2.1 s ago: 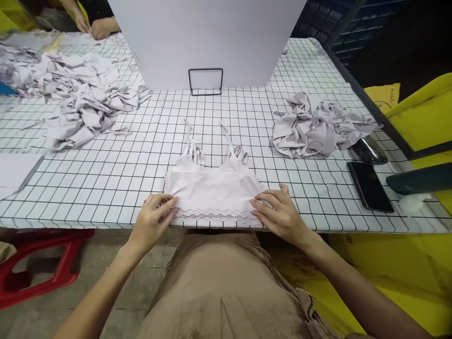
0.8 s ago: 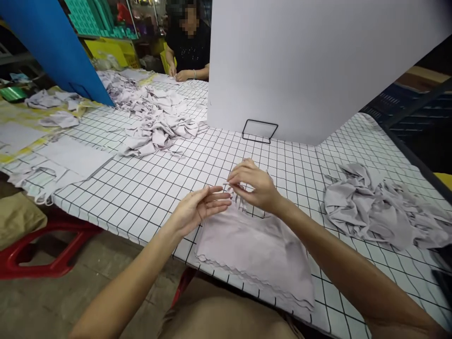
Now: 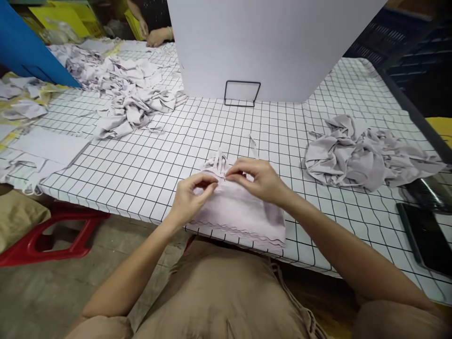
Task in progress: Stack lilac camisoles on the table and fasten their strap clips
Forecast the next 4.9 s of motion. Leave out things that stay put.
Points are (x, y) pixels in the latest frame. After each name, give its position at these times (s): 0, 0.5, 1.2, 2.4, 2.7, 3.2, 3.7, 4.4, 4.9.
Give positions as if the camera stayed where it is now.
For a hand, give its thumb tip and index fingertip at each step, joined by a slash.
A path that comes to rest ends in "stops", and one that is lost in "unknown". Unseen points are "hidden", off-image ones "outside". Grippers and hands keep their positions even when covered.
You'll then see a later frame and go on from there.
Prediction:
left hand: (217, 186)/(216, 184) (220, 190)/(214, 184) (223, 187)/(220, 190) (221, 187)/(220, 191) (223, 187)/(221, 191) (224, 190)/(221, 193) (209, 185)/(207, 173) (236, 173)/(243, 168) (259, 161)/(260, 160)
right hand: (228, 174)/(226, 178) (223, 169)/(222, 170) (225, 183)/(224, 188) (223, 183)/(223, 187) (225, 183)/(224, 187) (223, 176)/(232, 183) (212, 151)/(209, 150) (257, 149)/(260, 151) (264, 148)/(257, 151)

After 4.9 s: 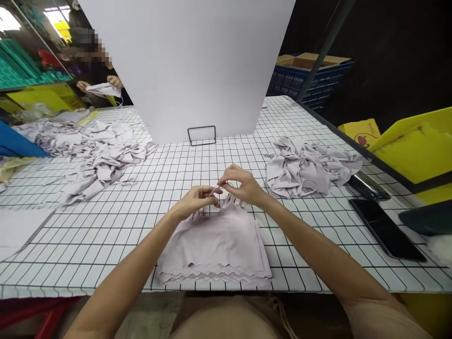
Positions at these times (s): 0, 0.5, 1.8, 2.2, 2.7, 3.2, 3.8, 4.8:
left hand: (221, 196)/(224, 193) (225, 210)/(223, 214) (227, 229)/(220, 223) (227, 227)/(222, 224) (228, 224)/(226, 229) (228, 224)/(227, 229) (226, 225)/(227, 230) (225, 222)/(225, 230)
right hand: (222, 183)/(217, 186) (231, 204)/(220, 196) (232, 215)/(228, 218) (233, 216)/(230, 220) (227, 220)/(227, 226) stops

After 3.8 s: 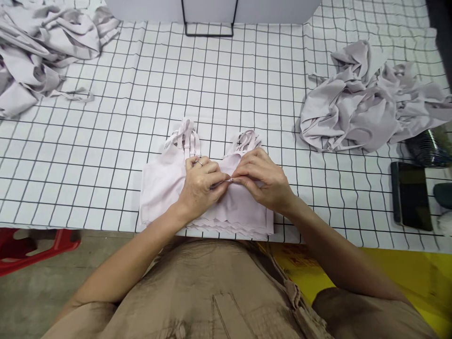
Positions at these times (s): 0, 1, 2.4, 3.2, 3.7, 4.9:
left hand: (229, 177)/(228, 182) (229, 175)/(227, 183) (227, 176)/(223, 187) (226, 176)/(224, 177) (196, 204)/(196, 175) (305, 109)/(295, 89)
right hand: (234, 176)/(232, 182) (235, 173)/(231, 181) (236, 174)/(234, 184) (238, 107)/(246, 126) (217, 219)/(226, 182) unknown

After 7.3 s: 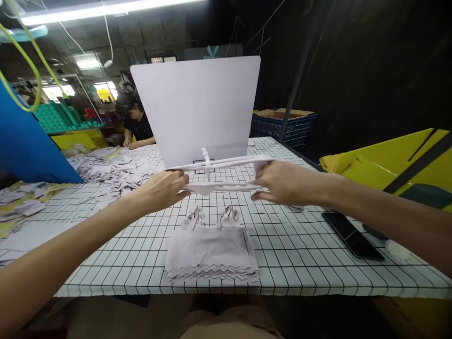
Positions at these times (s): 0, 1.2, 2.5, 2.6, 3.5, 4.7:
lilac camisole with scalloped hem: (222, 173) (218, 173) (209, 161) (205, 163) (201, 176) (208, 200)
left hand: (195, 194)/(186, 193) (198, 175)/(201, 181) (195, 147)/(196, 143) (192, 151)/(190, 150) (190, 165)/(185, 170) (200, 173)/(198, 172)

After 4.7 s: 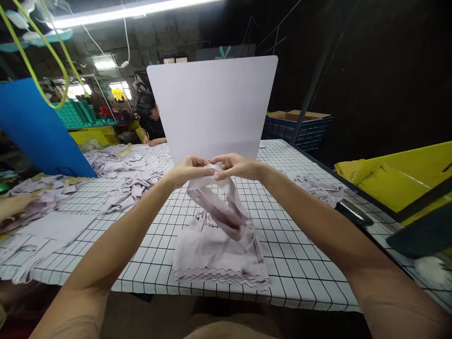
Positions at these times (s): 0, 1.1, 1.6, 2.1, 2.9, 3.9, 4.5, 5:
lilac camisole with scalloped hem: (221, 202) (210, 178) (224, 178) (221, 166) (211, 177) (216, 161) (213, 163) (216, 233)
left hand: (214, 174)/(211, 172) (199, 171)/(203, 177) (209, 185)/(215, 186) (186, 160)/(186, 163) (200, 172)/(200, 172) (173, 144)/(171, 150) (178, 163)/(176, 158) (179, 242)/(184, 241)
right hand: (220, 176)/(211, 168) (213, 153)/(219, 158) (222, 142)/(222, 147) (254, 139)/(256, 142) (209, 157)/(212, 157) (242, 132)/(243, 140) (242, 164)/(241, 155) (252, 234)/(251, 239)

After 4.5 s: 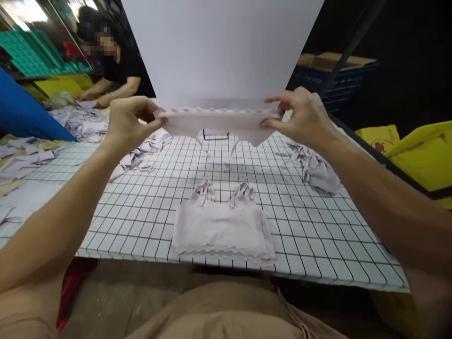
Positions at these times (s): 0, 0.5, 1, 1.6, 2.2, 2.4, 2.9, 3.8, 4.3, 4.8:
lilac camisole with scalloped hem: (218, 124) (219, 212) (223, 224) (229, 227) (216, 226) (224, 230) (225, 233) (218, 228) (217, 227) (222, 226)
left hand: (166, 124)/(163, 116) (176, 222)/(182, 221) (194, 238)/(201, 221) (209, 224)/(209, 207) (193, 196)/(206, 202) (198, 203)/(207, 203) (200, 203)/(203, 205) (206, 223)/(208, 222) (206, 216)/(205, 221) (205, 217)/(201, 211)
right hand: (260, 127)/(260, 112) (263, 216)/(261, 220) (251, 262)/(247, 229) (201, 163)/(208, 167) (199, 203)/(195, 200) (212, 202)/(210, 203) (193, 240)/(202, 243) (205, 210)/(210, 218) (204, 219)/(202, 219) (210, 205)/(209, 209)

